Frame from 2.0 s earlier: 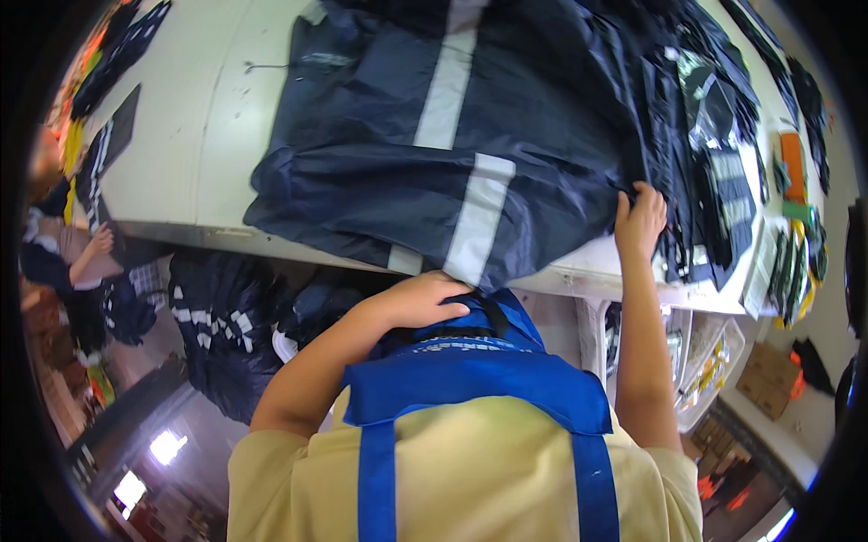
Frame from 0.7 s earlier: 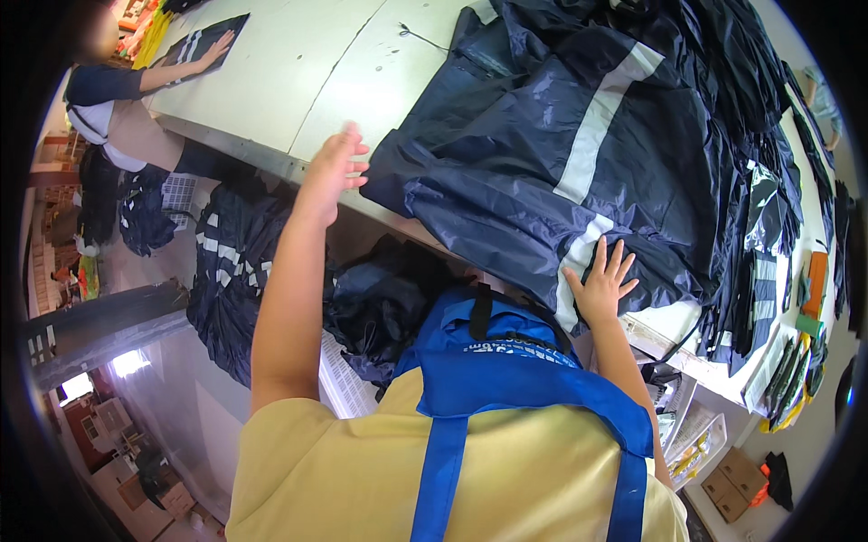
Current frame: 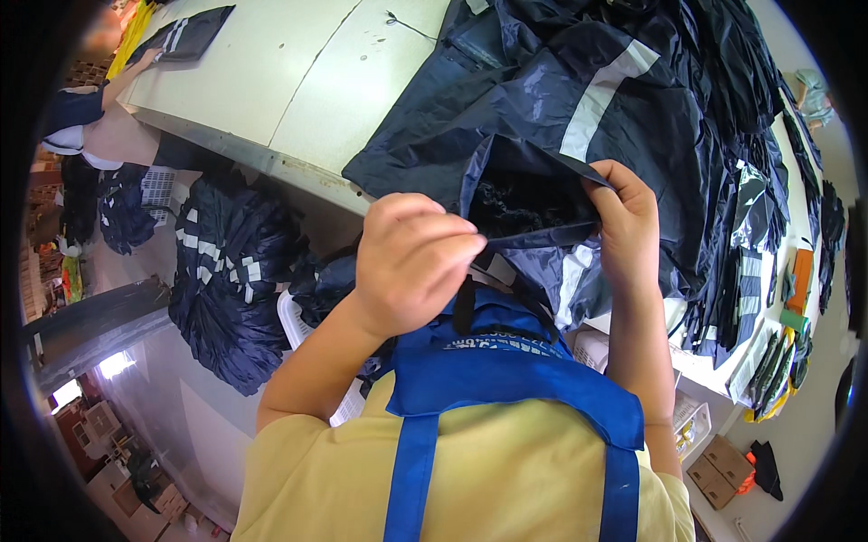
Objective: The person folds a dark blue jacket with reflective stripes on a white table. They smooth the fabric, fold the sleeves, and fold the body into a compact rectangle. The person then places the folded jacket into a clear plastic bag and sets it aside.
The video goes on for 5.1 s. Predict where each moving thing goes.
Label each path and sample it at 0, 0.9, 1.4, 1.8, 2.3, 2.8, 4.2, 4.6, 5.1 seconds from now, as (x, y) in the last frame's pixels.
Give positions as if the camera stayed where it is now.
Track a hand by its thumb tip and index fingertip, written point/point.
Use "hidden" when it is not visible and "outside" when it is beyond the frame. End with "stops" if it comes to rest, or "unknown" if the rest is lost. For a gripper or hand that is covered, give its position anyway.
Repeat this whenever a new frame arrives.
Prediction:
dark blue jacket with reflective stripes: (556, 156) (562, 160) (589, 158) (620, 139) (574, 158) (634, 147) (575, 149) (572, 154) (577, 165)
left hand: (463, 242)/(476, 234) (344, 152)/(347, 129) (492, 6)/(466, 6) outside (356, 33)/(372, 31) outside (424, 106)/(397, 96) (416, 174)/(424, 159) (387, 230)/(393, 217)
right hand: (584, 181)/(575, 184) (584, 239)/(610, 207) (728, 182)/(737, 191) (727, 211)/(726, 209) (669, 230)/(697, 225) (812, 289)/(814, 281) (640, 245)/(663, 232) (636, 249)/(664, 241) (604, 331)/(601, 310)

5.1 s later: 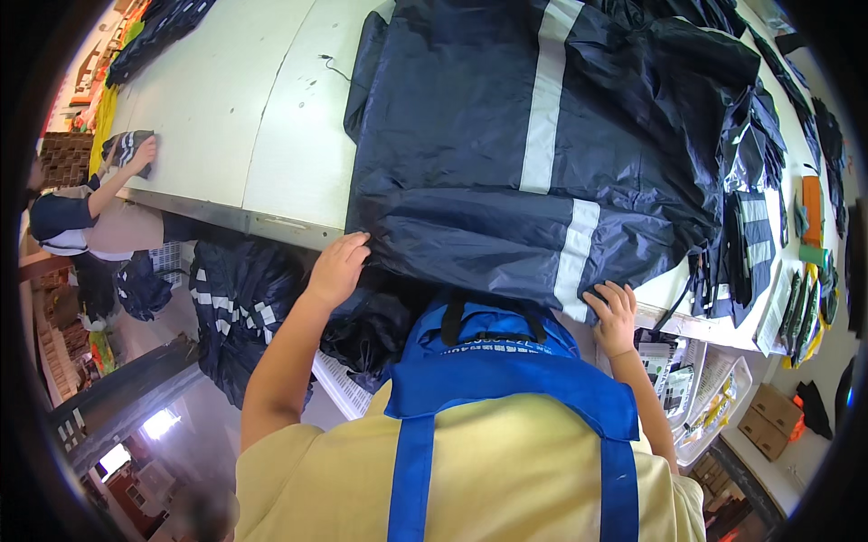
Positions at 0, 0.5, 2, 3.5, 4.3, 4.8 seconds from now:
dark blue jacket with reflective stripes: (529, 156) (521, 157) (555, 173) (532, 169) (541, 119) (546, 152)
left hand: (360, 265)/(362, 252) (361, 148)/(357, 143) (583, 198)/(598, 171) (428, 145)/(419, 136) (528, 117)/(540, 92) (445, 88)/(441, 55)
right hand: (599, 317)/(590, 297) (628, 189)/(641, 185) (733, 79)/(726, 74) (683, 222)/(687, 198) (598, 74)/(597, 74) (588, 123)/(595, 93)

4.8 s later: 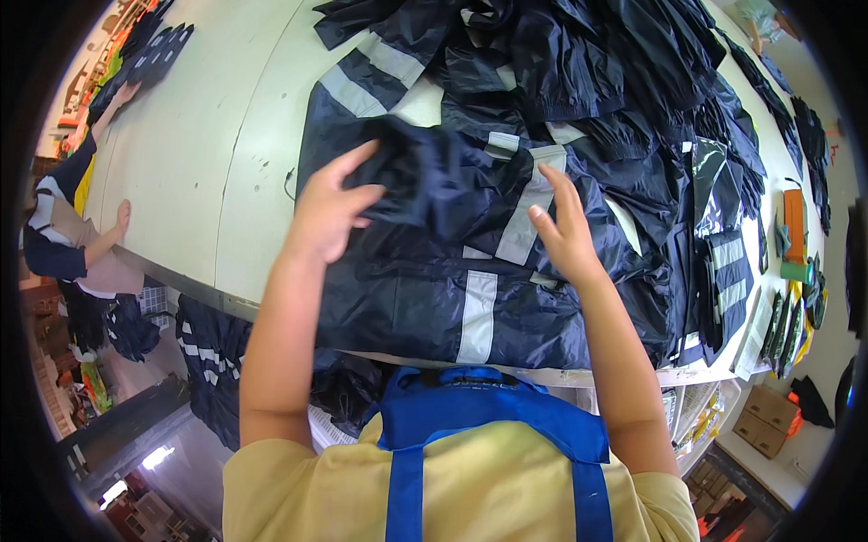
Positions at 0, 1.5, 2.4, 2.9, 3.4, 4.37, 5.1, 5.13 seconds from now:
dark blue jacket with reflective stripes: (488, 251) (475, 229) (500, 231) (475, 263) (502, 287) (491, 275) (511, 287) (517, 287)
left hand: (382, 193)/(380, 148) (331, 130)/(328, 139) (410, 91)/(432, 86) (328, 249)/(328, 249) (399, 256)/(408, 218) (366, 255)/(336, 229) (438, 302)/(420, 241) (468, 307)/(442, 241)
right hand: (535, 213)/(547, 172) (604, 174)/(614, 177) (625, 205)/(628, 186) (559, 358)/(564, 360) (639, 320)/(644, 289) (517, 316)/(526, 278) (468, 243)/(443, 234) (499, 242)/(463, 236)

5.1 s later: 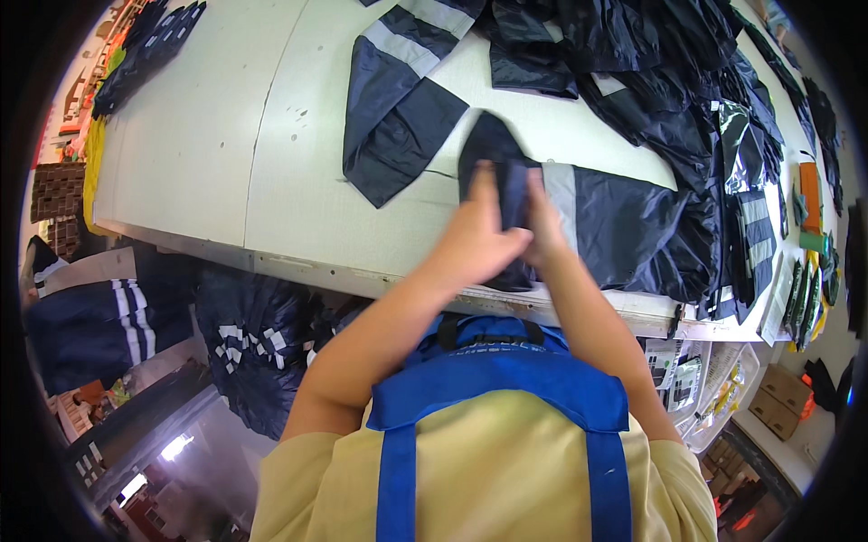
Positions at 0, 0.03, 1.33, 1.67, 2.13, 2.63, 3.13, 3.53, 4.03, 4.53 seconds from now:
dark blue jacket with reflective stripes: (576, 224) (581, 225) (587, 229) (603, 230) (621, 234) (625, 232) (599, 229) (648, 245) (652, 247) (698, 238)
folded dark trousers with two reflective stripes: (753, 241) (753, 241) (753, 241) (753, 241) (744, 242) (751, 234) (779, 207) (555, 206) (557, 217) (555, 228)
left hand: (513, 232)/(488, 174) (540, 240)/(509, 175) (545, 239)/(552, 191) (569, 232)/(563, 190) (554, 234)/(555, 191) (555, 233)/(556, 191) (577, 231)/(569, 191) (492, 229)/(466, 194) (542, 252)/(578, 220) (587, 275)/(632, 252)
right hand: (535, 178)/(503, 173) (566, 177)/(526, 175) (588, 205)/(601, 183) (591, 214)/(588, 191) (754, 285)/(745, 292) (764, 275)/(758, 276) (817, 292)/(812, 272) (626, 234)/(627, 214) (705, 241)/(724, 240) (756, 217)/(750, 202)

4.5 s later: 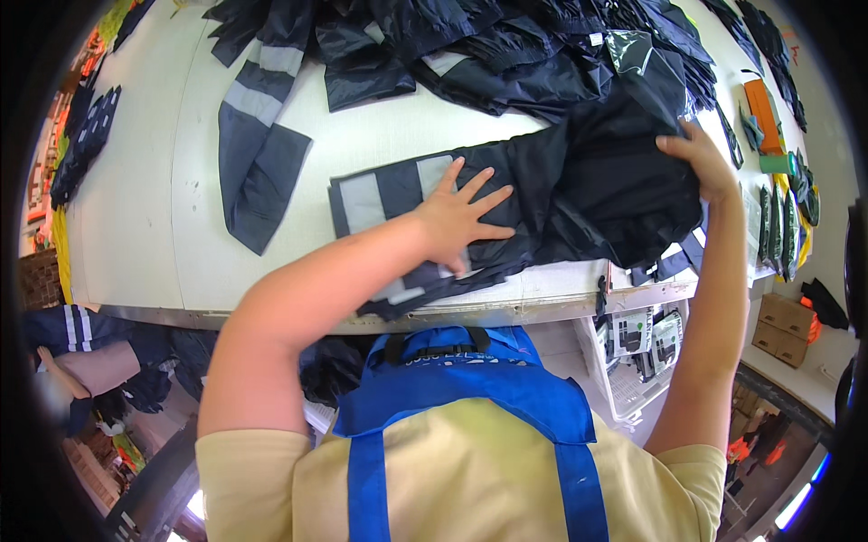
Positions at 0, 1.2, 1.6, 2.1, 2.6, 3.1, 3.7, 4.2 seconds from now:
dark blue jacket with reflective stripes: (576, 196) (500, 214) (496, 231) (494, 231) (499, 225) (495, 224) (488, 229) (475, 240)
left hand: (460, 271)/(511, 232) (415, 265)/(425, 256) (400, 283)/(419, 272) (446, 292)/(466, 277) (456, 297)/(475, 284) (465, 308)/(477, 290) (453, 205)/(444, 171) (423, 228)/(411, 217)
right hand: (659, 145)/(652, 129) (469, 311)/(455, 274) (540, 294)/(543, 278) (506, 314)/(501, 294) (519, 260)/(530, 241) (538, 260)/(577, 238) (506, 239)/(550, 210) (512, 252)/(519, 235)

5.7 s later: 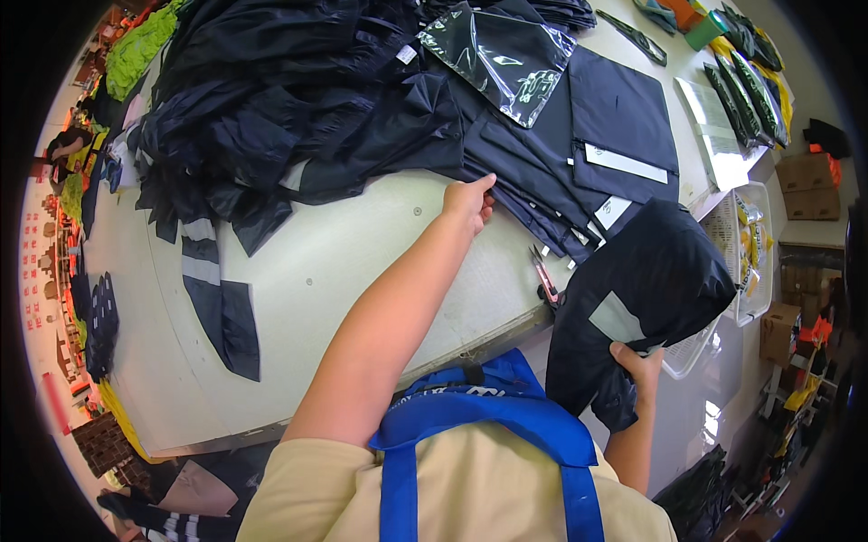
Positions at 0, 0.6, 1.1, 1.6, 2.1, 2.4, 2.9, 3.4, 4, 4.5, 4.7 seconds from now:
dark blue jacket with reflective stripes: (637, 305) (576, 270) (452, 338) (429, 344) (442, 370) (478, 296) (417, 359) (434, 327) (450, 309) (437, 321) (408, 329)
dark storage bag with clear printed front: (526, 156) (384, 295) (335, 306) (299, 345) (320, 318) (355, 276) (312, 323) (352, 291) (358, 268) (368, 281) (331, 308)
left hand: (491, 180)/(484, 182) (350, 320)/(329, 310) (392, 340)/(393, 331) (356, 344)/(354, 331) (376, 351)/(334, 334) (375, 355)/(345, 331) (351, 333)/(321, 315) (405, 358)/(388, 335) (405, 340)/(393, 330) (356, 350)/(367, 338) (351, 349)/(384, 332)
right hand: (610, 349)/(628, 313) (558, 324)/(582, 263) (494, 374)/(476, 310) (469, 362)/(438, 304) (406, 345)/(409, 303) (433, 262)/(438, 256) (383, 315)/(386, 302) (396, 280)/(411, 261) (426, 261)/(427, 255) (410, 286)/(430, 269) (392, 308)/(407, 286)

